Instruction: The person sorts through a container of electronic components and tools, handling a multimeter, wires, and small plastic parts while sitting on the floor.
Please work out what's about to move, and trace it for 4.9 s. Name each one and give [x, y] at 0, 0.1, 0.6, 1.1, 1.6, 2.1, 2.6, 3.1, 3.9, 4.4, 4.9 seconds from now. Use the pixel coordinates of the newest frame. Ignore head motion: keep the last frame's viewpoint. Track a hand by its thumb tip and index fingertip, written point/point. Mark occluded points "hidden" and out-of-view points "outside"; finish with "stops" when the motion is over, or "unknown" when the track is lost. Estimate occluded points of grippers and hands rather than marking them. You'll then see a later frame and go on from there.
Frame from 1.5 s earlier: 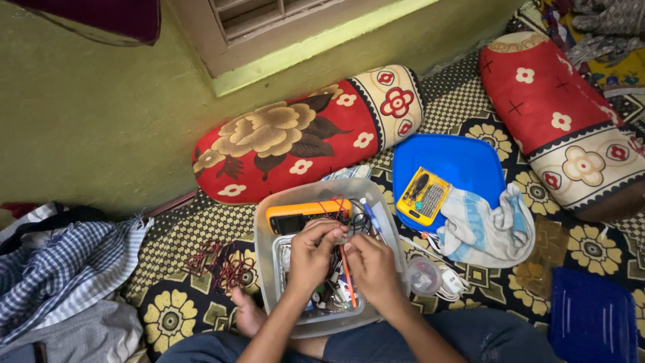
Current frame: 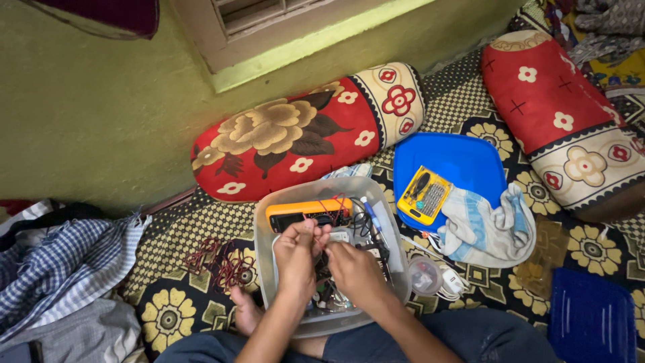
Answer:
thin red and black wire: [319, 230] [316, 238] [316, 226] [332, 229] [316, 232] [330, 227] [319, 234] [312, 244] [304, 249] [305, 246] [301, 250]
left hand: [310, 223]/[316, 225] [308, 219]/[314, 222] [289, 203]/[293, 207] [323, 220]/[326, 221] [299, 211]/[303, 214] [311, 211]/[317, 217] [301, 211]/[310, 214] [278, 207]/[285, 210] [248, 209]/[254, 212] [250, 211]/[259, 214] [245, 209]/[254, 213]
right hand: [329, 255]/[333, 253] [327, 251]/[324, 262] [325, 246]/[318, 233] [344, 242]/[338, 231] [336, 245]/[330, 254] [350, 238]/[344, 225] [337, 252]/[333, 260] [322, 253]/[325, 235] [327, 255]/[321, 244] [339, 259]/[324, 244] [324, 260]/[319, 269]

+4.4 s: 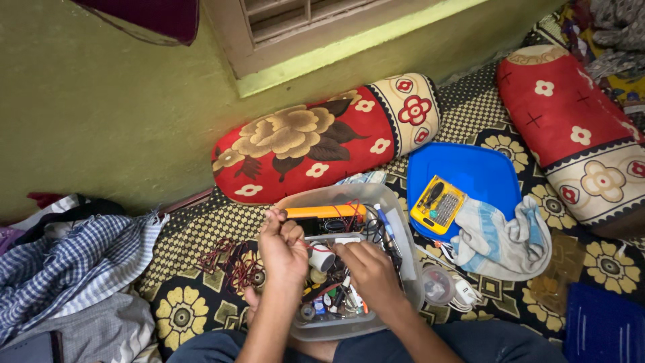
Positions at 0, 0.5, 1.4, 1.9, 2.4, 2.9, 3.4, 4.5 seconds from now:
thin red and black wire: [319, 248] [315, 252] [317, 249] [310, 254] [301, 267] [303, 256] [346, 242] [327, 246]
left hand: [266, 211]/[275, 214] [261, 209]/[270, 213] [260, 204]/[268, 207] [266, 201]/[274, 206] [247, 205]/[254, 209] [265, 208]/[264, 207] [329, 228]/[329, 227] [284, 210]/[290, 215]
right hand: [352, 263]/[338, 247] [337, 262]/[333, 271] [342, 257]/[334, 273] [326, 266]/[322, 262] [319, 287]/[314, 291] [328, 276]/[324, 282] [375, 244]/[360, 232] [352, 251]/[348, 257]

